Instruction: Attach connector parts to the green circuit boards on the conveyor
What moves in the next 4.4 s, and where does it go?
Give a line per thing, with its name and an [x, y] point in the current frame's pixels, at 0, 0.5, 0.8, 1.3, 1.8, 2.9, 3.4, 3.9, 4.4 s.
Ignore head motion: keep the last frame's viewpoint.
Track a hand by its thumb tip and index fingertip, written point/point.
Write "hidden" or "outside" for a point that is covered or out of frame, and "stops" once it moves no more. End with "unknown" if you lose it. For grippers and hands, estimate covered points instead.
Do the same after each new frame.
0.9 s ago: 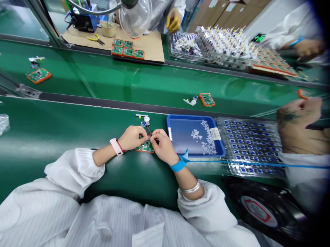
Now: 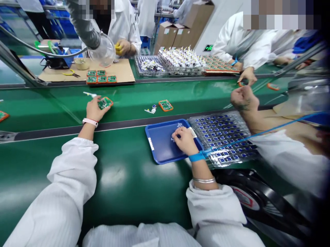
green circuit board in orange case with wired parts: [105, 104] [95, 108] stops
green circuit board in orange case with wired parts: [166, 106] [166, 106] [136, 107] [121, 113] [112, 165] [117, 162] [119, 161] [118, 162] [115, 164]
left hand: [111, 106]/[102, 95] [150, 110]/[149, 108] [127, 105]/[127, 103] [127, 118]/[121, 108] [128, 169]/[130, 154] [129, 158]/[130, 154] [129, 157]/[131, 154] stops
right hand: [173, 134]/[172, 137] [174, 135]/[173, 138] [174, 136]/[173, 139] [175, 135]/[174, 138] [133, 154]/[133, 157] [170, 133]/[170, 135] [177, 133]/[178, 135] [173, 132]/[174, 134] [132, 154]/[132, 157]

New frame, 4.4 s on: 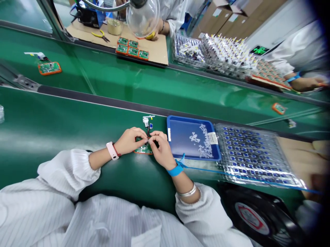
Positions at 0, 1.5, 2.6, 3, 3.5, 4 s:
green circuit board in orange case with wired parts: [144, 146] [120, 84] [40, 67] stops
green circuit board in orange case with wired parts: hidden hidden [149, 115] [145, 140] stops
left hand: [147, 141]/[148, 143] [123, 91]/[118, 78] [150, 125]/[153, 107] [149, 146]/[150, 130] [147, 137]/[147, 139] [146, 136]/[147, 133]
right hand: [150, 141]/[149, 143] [196, 137]/[194, 139] [191, 137]/[188, 139] [176, 137]/[175, 140] [151, 137]/[149, 141] [171, 136]/[168, 139]

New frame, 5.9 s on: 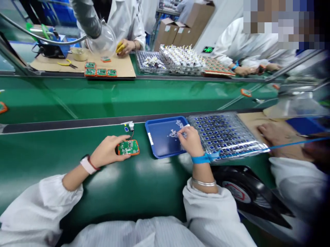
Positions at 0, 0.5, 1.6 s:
green circuit board in orange case with wired parts: [128, 148] [100, 105] [75, 107]
left hand: [128, 153]/[129, 136] [106, 111]/[99, 101] [99, 105]/[95, 100]

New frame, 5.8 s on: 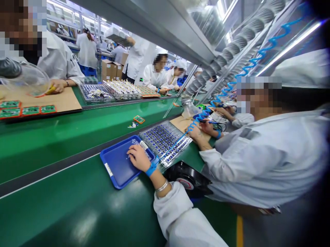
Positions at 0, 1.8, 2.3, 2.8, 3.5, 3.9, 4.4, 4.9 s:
green circuit board in orange case with wired parts: [139, 119] [139, 119] [139, 119] [139, 119] [139, 119] [57, 139] [41, 145] [79, 187]

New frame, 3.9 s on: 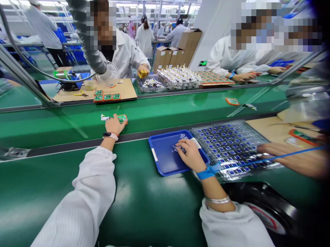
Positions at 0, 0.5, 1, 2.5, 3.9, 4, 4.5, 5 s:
green circuit board in orange case with wired parts: [121, 119] [114, 122] [131, 160] [126, 178] [127, 175] [125, 177] [125, 178] [128, 177]
left hand: [124, 120]/[115, 117] [117, 125]/[109, 118] [128, 168]/[129, 152] [135, 168]/[136, 170] [136, 173]/[136, 166] [135, 167]/[136, 167] [135, 167]/[136, 169] [135, 168]/[136, 171]
right hand: [178, 147]/[176, 146] [179, 147]/[178, 150] [179, 147]/[178, 149] [139, 167]/[139, 171] [169, 152]/[169, 155] [159, 156]/[159, 159] [139, 167]/[138, 170] [138, 168]/[138, 172]

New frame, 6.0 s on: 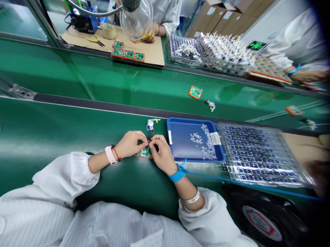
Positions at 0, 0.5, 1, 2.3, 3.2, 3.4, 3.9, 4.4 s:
green circuit board in orange case with wired parts: [145, 151] [145, 151] [152, 87] [98, 84] stops
green circuit board in orange case with wired parts: hidden hidden hidden hidden hidden [158, 85] [144, 118] [143, 121]
left hand: [147, 144]/[148, 147] [146, 154]/[149, 142] [146, 98]/[139, 81] [120, 89]/[116, 81] [120, 90]/[118, 84] [120, 90]/[118, 85] [147, 119]/[147, 106] [149, 131]/[150, 115]
right hand: [151, 144]/[150, 148] [160, 142]/[157, 145] [203, 140]/[202, 142] [202, 139]/[200, 138] [203, 141]/[196, 137] [204, 141]/[197, 137] [205, 140]/[200, 137] [205, 142]/[204, 145]

